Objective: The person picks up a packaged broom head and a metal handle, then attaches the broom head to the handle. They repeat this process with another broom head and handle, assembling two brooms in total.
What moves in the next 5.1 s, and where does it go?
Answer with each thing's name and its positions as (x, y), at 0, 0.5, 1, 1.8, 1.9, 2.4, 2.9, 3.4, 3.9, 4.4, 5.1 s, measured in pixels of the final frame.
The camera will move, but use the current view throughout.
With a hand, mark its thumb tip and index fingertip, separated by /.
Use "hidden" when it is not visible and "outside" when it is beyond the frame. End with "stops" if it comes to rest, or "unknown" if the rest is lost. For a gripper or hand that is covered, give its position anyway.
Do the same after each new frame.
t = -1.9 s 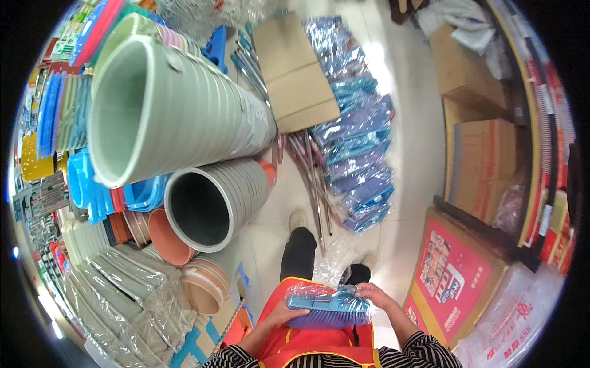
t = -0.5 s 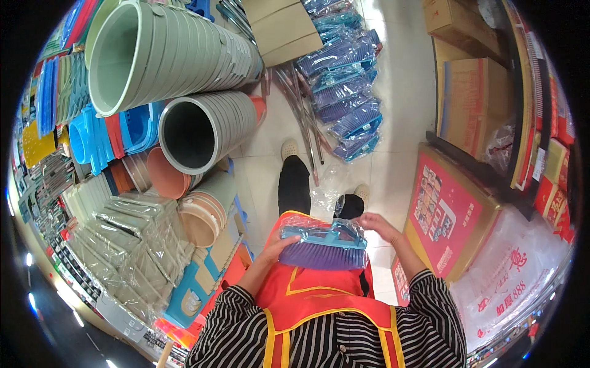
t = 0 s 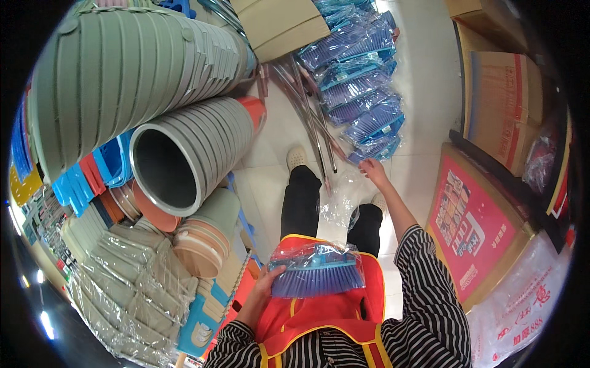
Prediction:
blue broom head with purple bristles: (316, 271) (304, 263) (297, 262) (310, 263) (309, 262) (310, 263) (310, 260) (310, 256) (303, 255) (293, 252) (289, 244)
clear plastic wrapper: (316, 267) (304, 259) (297, 258) (310, 259) (310, 258) (310, 258) (310, 256) (310, 253) (303, 250) (293, 249) (289, 242)
metal handle with pink tip: (315, 133) (315, 133) (311, 119) (372, 102) (370, 104) (366, 127) (338, 110) (340, 108) (335, 91) (307, 94) (303, 101)
left hand: (285, 267)/(285, 258) (273, 265)/(273, 254) (265, 265)/(260, 254) (282, 268)/(276, 253) (282, 267)/(277, 253) (284, 267)/(278, 253) (284, 263)/(281, 253) (285, 261)/(281, 250) (276, 261)/(271, 251) (264, 260)/(258, 249) (259, 253)/(255, 244)
right hand: (360, 161)/(360, 164) (344, 132)/(345, 134) (310, 135)/(318, 134) (367, 102)/(366, 110) (367, 112)/(369, 121) (365, 139)/(369, 145) (343, 122)/(348, 125) (342, 116)/(347, 115) (336, 102)/(341, 100) (291, 63)/(294, 61) (279, 43)/(289, 50)

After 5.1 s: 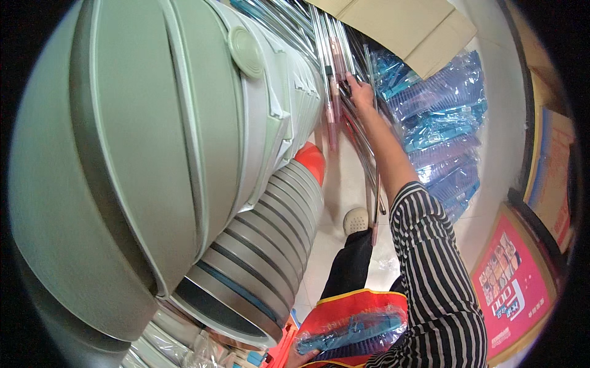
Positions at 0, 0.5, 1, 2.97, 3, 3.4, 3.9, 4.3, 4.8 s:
blue broom head with purple bristles: (351, 336) (355, 337) (364, 343) hidden hidden hidden hidden hidden hidden
clear plastic wrapper: (351, 333) (355, 334) (364, 339) hidden hidden hidden hidden hidden hidden
metal handle with blue tip: (343, 51) (353, 58) (394, 147) hidden hidden hidden hidden hidden hidden
metal handle with blue tip: (338, 51) (347, 59) (382, 145) hidden hidden hidden hidden hidden (516, 334)
left hand: (318, 347)/(310, 332) (322, 347)/(314, 332) (336, 354)/(326, 338) unknown
right hand: (346, 73)/(354, 83) (367, 76)/(355, 84) (416, 243)/(407, 250) unknown

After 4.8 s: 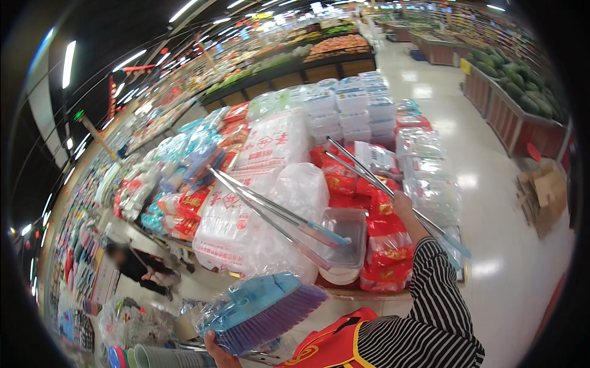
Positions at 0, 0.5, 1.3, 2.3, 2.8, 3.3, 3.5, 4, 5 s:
blue broom head with purple bristles: (261, 313) (258, 312) (224, 337) outside (245, 342) (234, 329) (228, 333) (218, 336) outside
clear plastic wrapper: (261, 310) (257, 310) (222, 335) (220, 367) (246, 341) (233, 327) (226, 331) (216, 335) outside
metal handle with blue tip: (392, 193) (383, 197) (333, 225) (347, 214) (354, 209) (387, 190) (387, 185) (386, 178) hidden
metal handle with blue tip: (389, 195) (386, 203) (374, 195) (382, 195) (386, 195) (386, 195) (386, 195) hidden hidden
left hand: (209, 330)/(213, 314) (214, 340)/(216, 328) (206, 356)/(199, 345) outside (218, 355)/(210, 344) (206, 345)/(193, 336) (208, 350)/(195, 342) (202, 363)/(189, 351) outside
right hand: (392, 197)/(394, 196) (378, 205)/(379, 189) (321, 213)/(320, 201) outside/(223, 367) (301, 252)/(299, 246) (372, 199)/(372, 187) (376, 199)/(375, 189) (378, 187)/(377, 179) (373, 147)/(366, 134)

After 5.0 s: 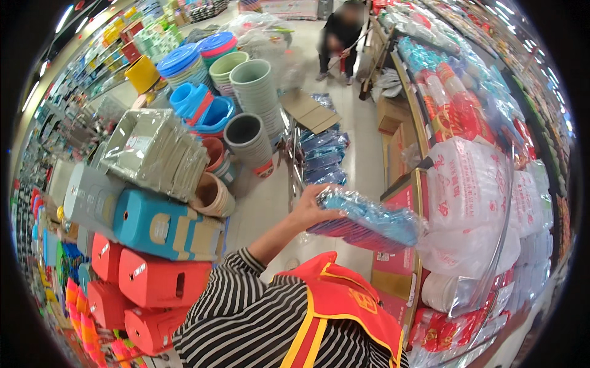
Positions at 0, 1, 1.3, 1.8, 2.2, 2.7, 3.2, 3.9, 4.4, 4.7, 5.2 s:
blue broom head with purple bristles: (366, 221) (248, 274) (249, 288) (235, 310) (234, 335) outside outside outside outside (255, 344) (255, 332)
clear plastic wrapper: (366, 218) (246, 272) (246, 286) (235, 307) (234, 333) outside outside outside outside (255, 342) (256, 330)
metal handle with blue tip: hidden (273, 198) (282, 228) (281, 315) outside outside outside outside outside outside (309, 337)
left hand: (342, 218)/(344, 198) (218, 291)/(210, 275) (219, 306)/(209, 286) (203, 315)/(205, 291) (204, 336)/(200, 308) outside outside outside (195, 353)/(190, 330) (219, 341)/(213, 319) (233, 331)/(228, 315)
right hand: (522, 308)/(529, 301) (292, 236)/(287, 230) (290, 245)/(291, 248) (292, 293)/(290, 291) (308, 340)/(305, 343) outside outside outside outside (340, 342)/(341, 343) (311, 328)/(315, 313)

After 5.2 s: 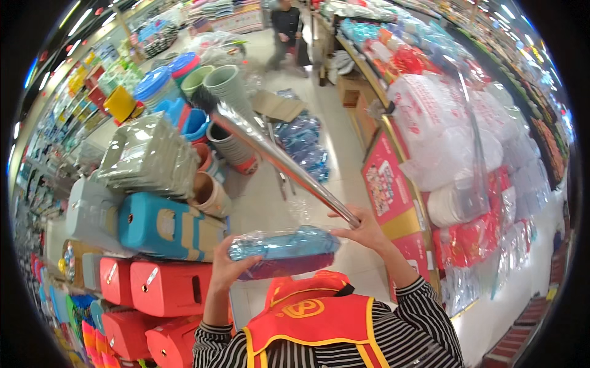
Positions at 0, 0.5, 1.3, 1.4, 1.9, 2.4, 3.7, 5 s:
blue broom head with purple bristles: (284, 252) (302, 254) (357, 243) (357, 247) (333, 205) (299, 141) (293, 103) (301, 106)
clear plastic wrapper: (284, 249) (302, 251) (357, 241) (357, 247) (333, 205) (302, 141) (292, 98) (296, 106)
metal handle with blue tip: (336, 207) (335, 212) (360, 199) (352, 198) (335, 154) (349, 131) (288, 113) (312, 101)
left hand: (261, 255)/(253, 239) (278, 257)/(273, 237) (324, 218)/(322, 213) (337, 218)/(345, 218) (327, 201)/(330, 187) (290, 157)/(287, 138) (290, 114)/(287, 118) (285, 93)/(287, 87)
right hand: (337, 232)/(335, 215) (337, 229)/(337, 229) (353, 221)/(355, 224) (347, 221)/(348, 227) (328, 175)/(331, 183) (334, 145)/(341, 147) (289, 125)/(302, 109) (305, 121)/(311, 111)

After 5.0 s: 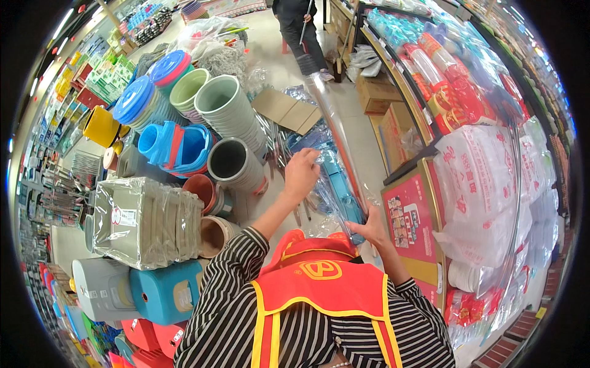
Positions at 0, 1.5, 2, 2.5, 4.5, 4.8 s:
blue broom head with purple bristles: (339, 191) (403, 147) (403, 160) (381, 156) (278, 102) (233, 114)
clear plastic wrapper: (332, 191) (311, 211) (304, 194) hidden hidden hidden
metal handle with blue tip: (355, 184) (432, 190) (437, 192) (424, 158) (383, 172) (356, 203)
left hand: (314, 164)/(318, 153) (276, 178)/(275, 189) (271, 176)/(263, 179) (335, 215)/(337, 210) (272, 146)/(280, 139) (230, 154)/(237, 145)
right hand: (346, 224)/(352, 196) (424, 178)/(421, 179) (418, 188)/(414, 189) (401, 176)/(402, 193) (391, 203)/(396, 196) (373, 225)/(375, 220)

